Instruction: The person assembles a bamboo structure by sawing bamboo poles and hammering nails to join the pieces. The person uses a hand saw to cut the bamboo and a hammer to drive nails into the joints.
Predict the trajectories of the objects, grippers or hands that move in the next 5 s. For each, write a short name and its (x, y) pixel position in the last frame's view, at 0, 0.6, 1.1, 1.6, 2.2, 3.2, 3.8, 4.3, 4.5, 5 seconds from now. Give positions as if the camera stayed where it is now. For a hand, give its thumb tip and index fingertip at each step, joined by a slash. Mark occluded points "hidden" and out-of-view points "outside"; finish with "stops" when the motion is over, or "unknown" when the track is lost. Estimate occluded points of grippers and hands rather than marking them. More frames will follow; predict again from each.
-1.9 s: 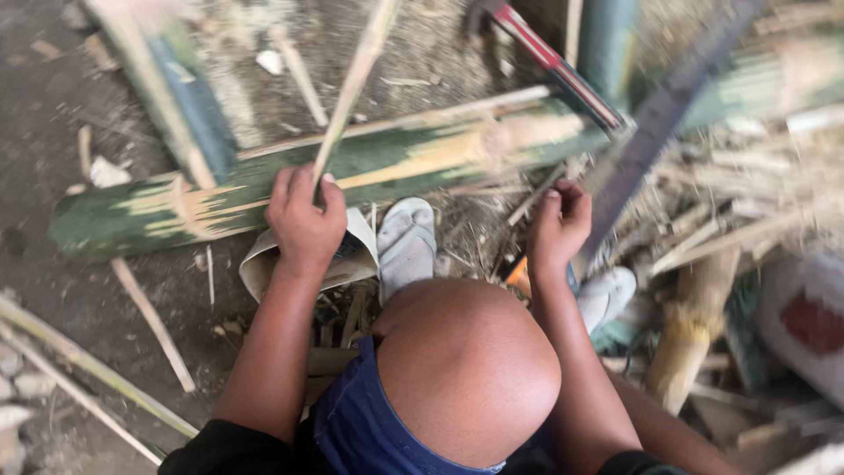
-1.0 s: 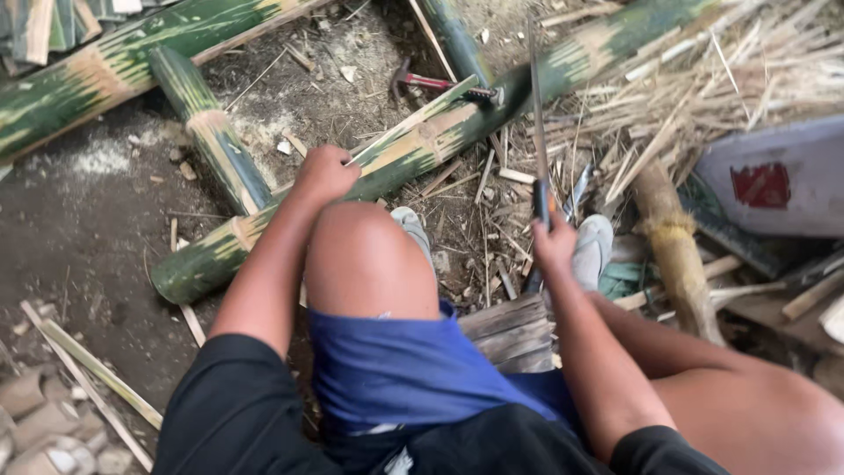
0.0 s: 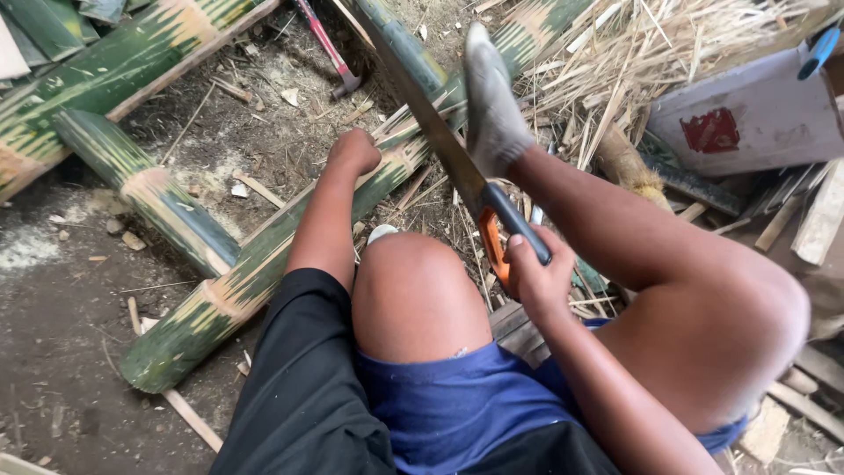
hand saw with orange and black handle: (455, 158) (420, 162) (408, 164) (414, 164) (419, 176) (408, 137) (432, 158) (459, 184) (423, 141) (423, 146)
left hand: (370, 154)/(373, 147) (375, 156)/(370, 157) (377, 159)/(369, 160) (370, 153)/(369, 155) (371, 154)/(366, 156) (375, 151)/(367, 157) (380, 141)/(367, 166) (384, 133)/(369, 167) (388, 132)/(368, 165) (378, 138)/(369, 163)
right hand: (516, 241)/(511, 242) (473, 232)/(475, 227) (463, 242)/(462, 241) (472, 238)/(471, 247) (481, 256)/(478, 258) (455, 192)/(455, 196) (473, 233)/(475, 221) (522, 263)/(518, 263) (455, 196)/(461, 205) (471, 197)/(477, 214)

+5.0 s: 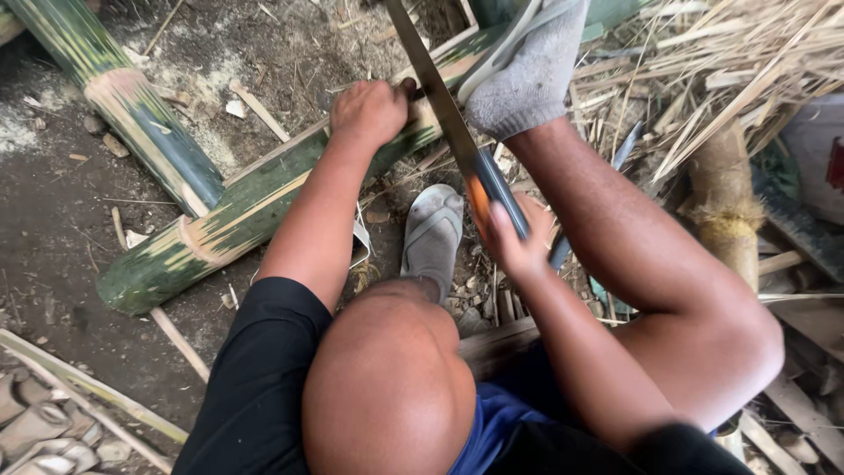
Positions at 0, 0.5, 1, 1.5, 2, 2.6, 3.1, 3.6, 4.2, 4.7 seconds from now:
hand saw with orange and black handle: (452, 125) (450, 116) (482, 158) (448, 191) (451, 180) (440, 188) (462, 213) (459, 208) (446, 179) (416, 182)
thin green bamboo strip: (455, 71) (455, 65) (369, 109) (295, 153) (291, 146) (289, 151) (281, 157) (278, 159) (279, 155) (302, 146)
left hand: (404, 82)/(388, 111) (408, 77)/(386, 106) (305, 122)/(281, 167) (368, 126)/(351, 97) (378, 117)/(383, 101) (386, 114)/(382, 99) (387, 110)/(385, 88) (387, 108)/(385, 100) (387, 117)/(381, 102) (286, 142)/(287, 122)
right hand: (497, 211)/(500, 226) (486, 191)/(490, 207) (530, 281)/(529, 279) (487, 292)/(496, 295) (498, 296)/(504, 290) (486, 300)/(495, 297) (522, 334)/(521, 335) (523, 321)/(520, 318) (510, 277)/(506, 284) (478, 290)/(477, 282)

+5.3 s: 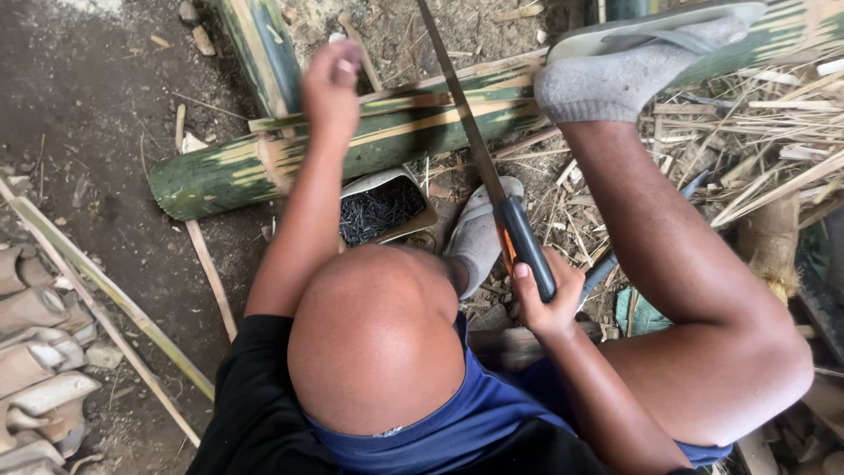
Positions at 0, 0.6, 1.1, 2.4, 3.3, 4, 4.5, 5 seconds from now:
hand saw with orange and black handle: (480, 152) (479, 161) (494, 208) (479, 152) (505, 210) (513, 173) (513, 164) (518, 162)
thin green bamboo strip: (389, 102) (471, 101) (477, 95) (490, 103) (481, 98) (427, 116) (456, 109) (489, 104)
left hand: (344, 61)/(354, 41) (445, 109)/(427, 110) (443, 104)/(426, 112) (428, 124)/(423, 119) (417, 119)/(423, 113) (348, 149)/(342, 127) (399, 132)/(396, 119) (453, 124)/(450, 121)
right hand: (517, 264)/(517, 261) (518, 275)/(518, 276) (544, 333)/(542, 321) (519, 231)/(522, 245) (564, 329)/(560, 314) (543, 300)/(549, 287) (539, 284)/(547, 282) (537, 281)/(546, 271)

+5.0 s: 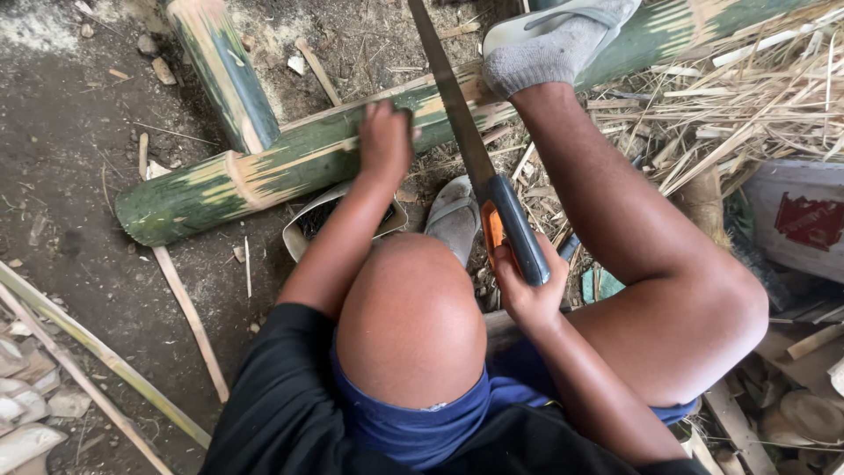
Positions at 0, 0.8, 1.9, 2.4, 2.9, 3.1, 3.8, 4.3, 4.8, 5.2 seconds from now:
hand saw with orange and black handle: (472, 148) (468, 149) (479, 194) (479, 199) (463, 129) (452, 123) (754, 218) (755, 209) (610, 137) (605, 125)
thin green bamboo strip: (442, 108) (469, 101) (460, 96) (464, 96) (472, 85) (471, 96) (593, 20) (515, 108) (458, 102) (426, 102)
left hand: (411, 129)/(408, 127) (413, 109)/(425, 103) (420, 110)/(426, 109) (428, 114)/(426, 110) (418, 114)/(424, 107) (411, 129)/(420, 110) (552, 54)/outside (443, 112)/(447, 109) (387, 122)/(395, 112) (365, 123)/(372, 111)
right hand: (503, 252)/(509, 243) (488, 251)/(494, 252) (506, 310)/(507, 303) (502, 305)/(505, 301) (473, 217)/(476, 226) (455, 189)/(461, 196) (691, 323)/(683, 320) (717, 339)/(718, 335) (534, 217)/(556, 208) (483, 134)/(482, 94)

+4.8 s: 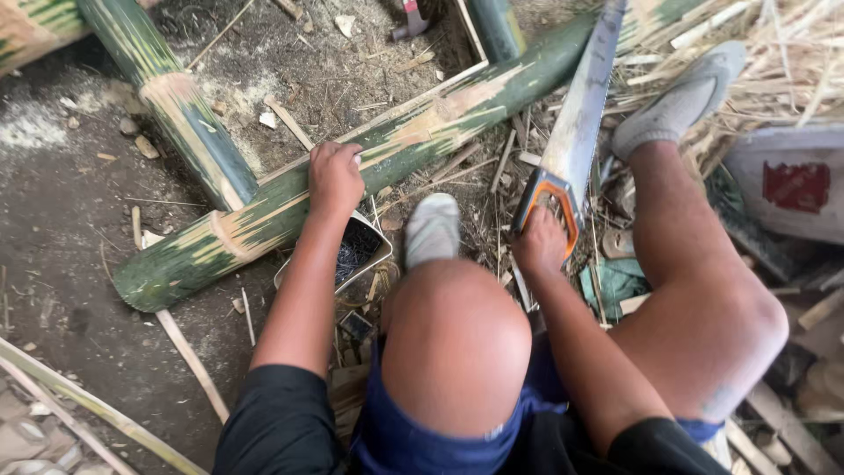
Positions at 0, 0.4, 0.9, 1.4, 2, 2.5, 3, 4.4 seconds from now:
hand saw with orange and black handle: (574, 139) (512, 140) stops
red-handled claw hammer: (411, 16) (411, 16) (411, 16) (406, 13) (401, 11) (424, 47) (415, 190) (407, 173)
thin green bamboo strip: (415, 132) (384, 137) (259, 149) (282, 136) (282, 136) (282, 136) (282, 136) (284, 149)
small metal nail: hidden hidden hidden hidden hidden (363, 240) hidden (371, 151)
left hand: (355, 160)/(361, 150) (334, 164)/(338, 152) (354, 236)/(359, 228) (357, 240)/(351, 230) (369, 251)/(375, 248) (351, 245)/(364, 231) (350, 246)/(355, 237) (364, 153)/(366, 145)
right hand: (514, 226)/(535, 214) (448, 156)/(439, 119) (325, 164)/(320, 139) (402, 132)/(396, 130) (413, 71)/(397, 37) (444, 59)/(426, 44) (447, 242)/(448, 218) (431, 214)/(435, 217)

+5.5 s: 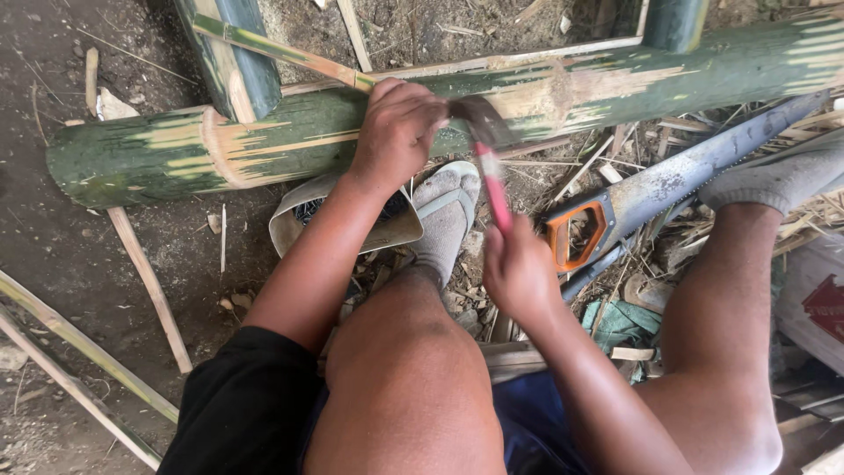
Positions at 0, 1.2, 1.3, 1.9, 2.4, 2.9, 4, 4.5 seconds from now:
red-handled claw hammer: (492, 178) (465, 220) (464, 224) (450, 194) (331, 27) (306, 25) (298, 25) (266, 80)
thin green bamboo strip: (323, 67) (382, 86) (382, 86) (382, 86) (326, 58) (329, 68) (319, 65) (313, 55)
small metal nail: hidden (370, 216) (370, 212) hidden hidden hidden (208, 43) (204, 32)
left hand: (440, 116)/(446, 114) (362, 205)/(372, 203) (360, 205)/(374, 203) (359, 225)/(355, 196) (329, 228)/(337, 205) (245, 139)/(250, 127) (213, 50)/(207, 38) (212, 44)/(208, 33)
right hand: (505, 229)/(515, 217) (468, 265)/(471, 267) (467, 267)/(470, 269) (453, 241)/(461, 245) (354, 100)/(367, 61) (333, 91)/(351, 80) (325, 94)/(345, 73) (305, 156)/(328, 162)

